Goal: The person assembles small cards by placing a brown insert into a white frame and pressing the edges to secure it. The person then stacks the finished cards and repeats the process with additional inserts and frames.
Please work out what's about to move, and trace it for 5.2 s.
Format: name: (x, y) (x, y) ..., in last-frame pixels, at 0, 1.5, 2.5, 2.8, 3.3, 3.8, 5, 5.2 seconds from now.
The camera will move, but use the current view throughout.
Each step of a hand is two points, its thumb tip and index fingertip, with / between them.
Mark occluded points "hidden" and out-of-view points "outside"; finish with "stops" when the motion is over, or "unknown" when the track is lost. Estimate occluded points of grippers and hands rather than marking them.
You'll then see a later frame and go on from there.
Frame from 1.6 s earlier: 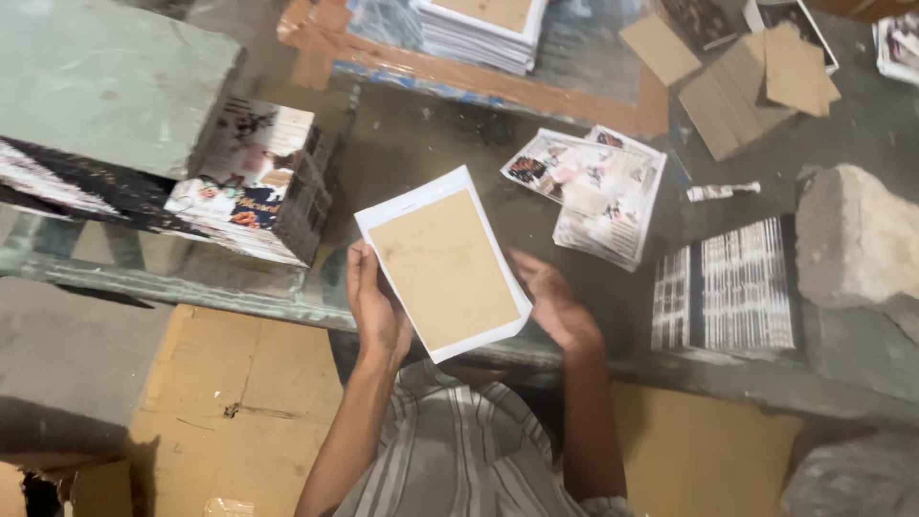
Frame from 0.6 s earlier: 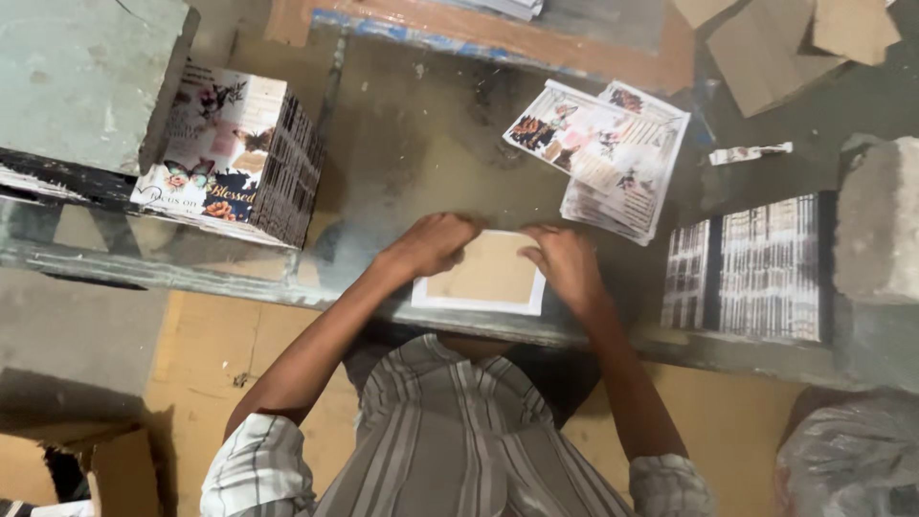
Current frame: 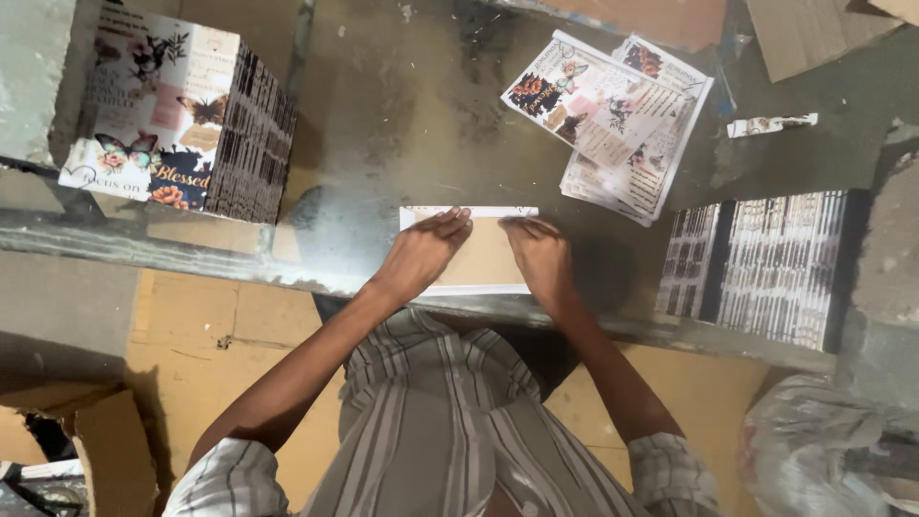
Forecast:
brown board card with white paper border: (471, 251) (477, 296) (373, 45) outside outside outside (486, 314) (485, 307)
left hand: (446, 245)/(465, 222) (431, 315)/(442, 302) (367, 133)/(372, 132) outside outside outside (449, 282)/(454, 263) (455, 268)/(442, 223)
right hand: (504, 233)/(501, 218) (508, 322)/(500, 297) (535, 291)/(548, 269) (534, 257)/(553, 238) (528, 235)/(543, 214) (541, 226)/(558, 202) (529, 307)/(526, 283) (527, 293)/(524, 270)

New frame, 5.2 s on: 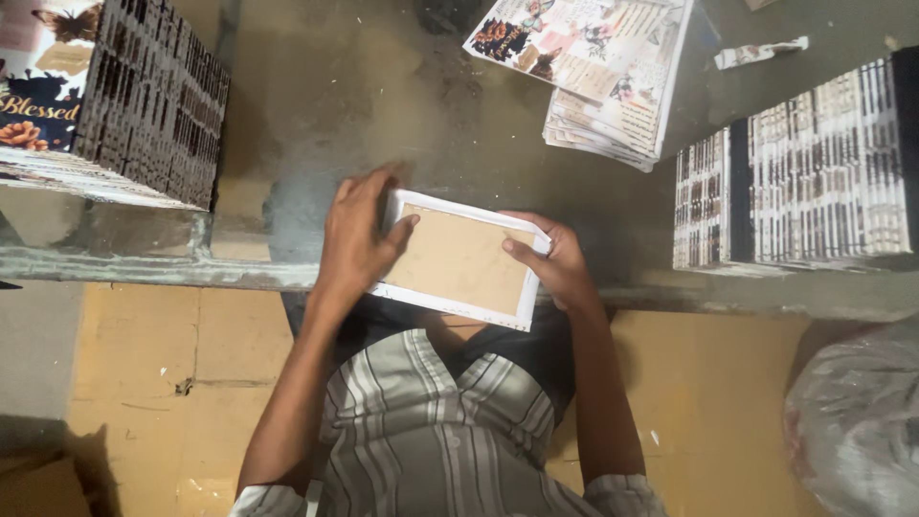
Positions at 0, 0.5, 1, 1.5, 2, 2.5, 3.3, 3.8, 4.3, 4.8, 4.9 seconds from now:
brown board card with white paper border: (457, 261) (460, 250) (456, 249) (452, 244) (461, 249) (452, 245) (455, 299) (462, 236) (464, 221) stops
left hand: (415, 215)/(395, 162) (488, 242)/(434, 177) (514, 261)/(476, 188) (543, 286)/(519, 207) (439, 234)/(385, 166) (528, 302)/(502, 224) (406, 283)/(443, 265) (432, 202)/(450, 173) (434, 220)/(452, 197) stops
right hand: (504, 244)/(498, 221) (502, 237)/(499, 212) (501, 245)/(515, 191) (510, 253)/(529, 177) (504, 255)/(527, 183) (507, 253)/(531, 181) (502, 294)/(493, 235) (505, 202)/(497, 190) (472, 223)/(479, 177) (467, 239)/(485, 181) (469, 241)/(496, 182)

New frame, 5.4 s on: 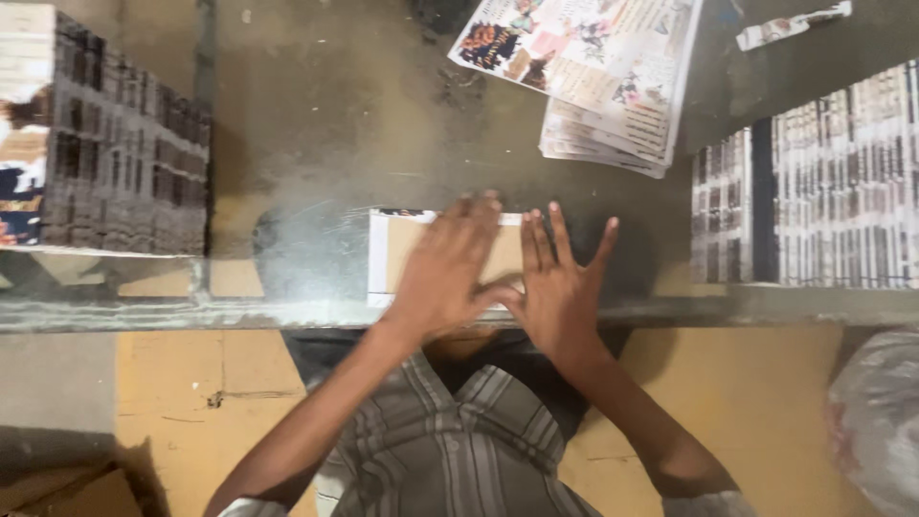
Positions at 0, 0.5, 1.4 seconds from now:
left hand: (512, 286)/(481, 206) (433, 281)/(374, 213) (422, 218)/(399, 234)
right hand: (493, 292)/(531, 217) (487, 288)/(545, 224) (449, 305)/(532, 217)

